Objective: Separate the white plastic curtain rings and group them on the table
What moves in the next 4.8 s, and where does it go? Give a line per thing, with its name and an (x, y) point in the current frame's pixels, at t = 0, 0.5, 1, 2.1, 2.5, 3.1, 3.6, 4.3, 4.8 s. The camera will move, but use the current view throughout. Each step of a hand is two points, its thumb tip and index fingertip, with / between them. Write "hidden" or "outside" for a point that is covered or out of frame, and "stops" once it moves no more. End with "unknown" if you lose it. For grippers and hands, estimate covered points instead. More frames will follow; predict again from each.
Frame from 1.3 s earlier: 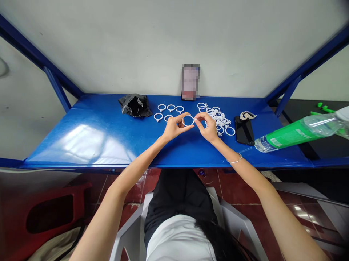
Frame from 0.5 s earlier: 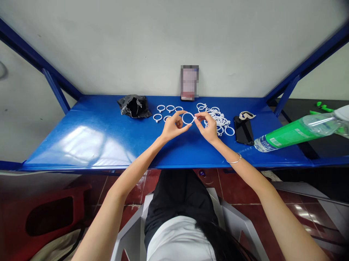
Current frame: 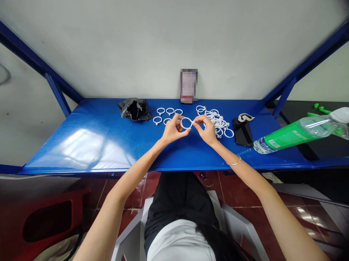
left hand: (192, 129)/(184, 122) (192, 130)/(185, 122) (191, 128)/(186, 119) (192, 129)/(189, 117) (191, 129)/(188, 118) (190, 127)/(187, 116) (190, 128)/(187, 117) (191, 129)/(188, 115) (191, 130)/(187, 120)

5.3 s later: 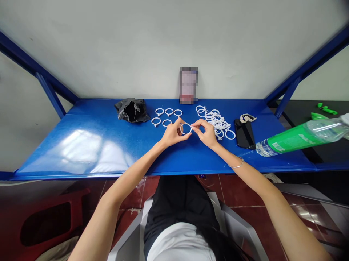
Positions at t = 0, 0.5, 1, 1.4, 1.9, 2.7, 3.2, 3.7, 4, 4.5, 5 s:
left hand: (192, 134)/(185, 128) (191, 132)/(187, 124) (190, 129)/(189, 116) (190, 130)/(191, 119) (194, 133)/(193, 122) stops

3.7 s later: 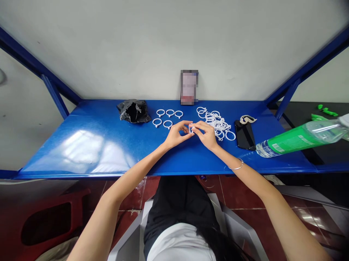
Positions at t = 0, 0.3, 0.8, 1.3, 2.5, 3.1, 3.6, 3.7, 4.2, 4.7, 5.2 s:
left hand: (196, 134)/(193, 124) (195, 133)/(193, 123) (195, 134)/(193, 123) (195, 134)/(193, 123) (195, 134)/(193, 123) (194, 132)/(192, 122) (192, 131)/(190, 120) (192, 131)/(190, 120) (192, 130)/(191, 119) (194, 132)/(190, 117) (194, 132)/(191, 120)
right hand: (192, 128)/(187, 128) (193, 127)/(193, 125) (193, 127)/(193, 128) (193, 127)/(193, 129) (193, 128)/(193, 129) (193, 126)/(193, 126) (194, 126)/(193, 124) (194, 125)/(192, 124) (195, 125)/(191, 123) (196, 124)/(193, 122) (195, 125)/(193, 125)

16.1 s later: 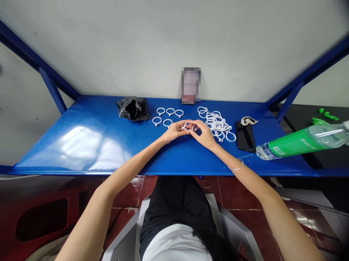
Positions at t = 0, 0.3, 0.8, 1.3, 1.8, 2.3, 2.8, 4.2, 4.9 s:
white plastic curtain ring: (187, 126) (188, 125) (189, 124) (191, 123) (189, 121) (191, 122) (187, 129) (176, 123) hidden
left hand: (192, 132)/(194, 121) (190, 129)/(191, 120) (189, 125)/(192, 123) (187, 123)/(191, 121) (187, 129)/(192, 126) (189, 129)/(192, 124) (188, 127)/(189, 126) (178, 125)/(176, 127) (184, 123)/(186, 116)
right hand: (189, 129)/(186, 124) (190, 129)/(187, 122) (193, 127)/(189, 123) (195, 125)/(190, 122) (192, 126)/(189, 123) (195, 122)/(193, 125) (189, 128)/(189, 129) (191, 132)/(186, 128) (199, 116)/(198, 112)

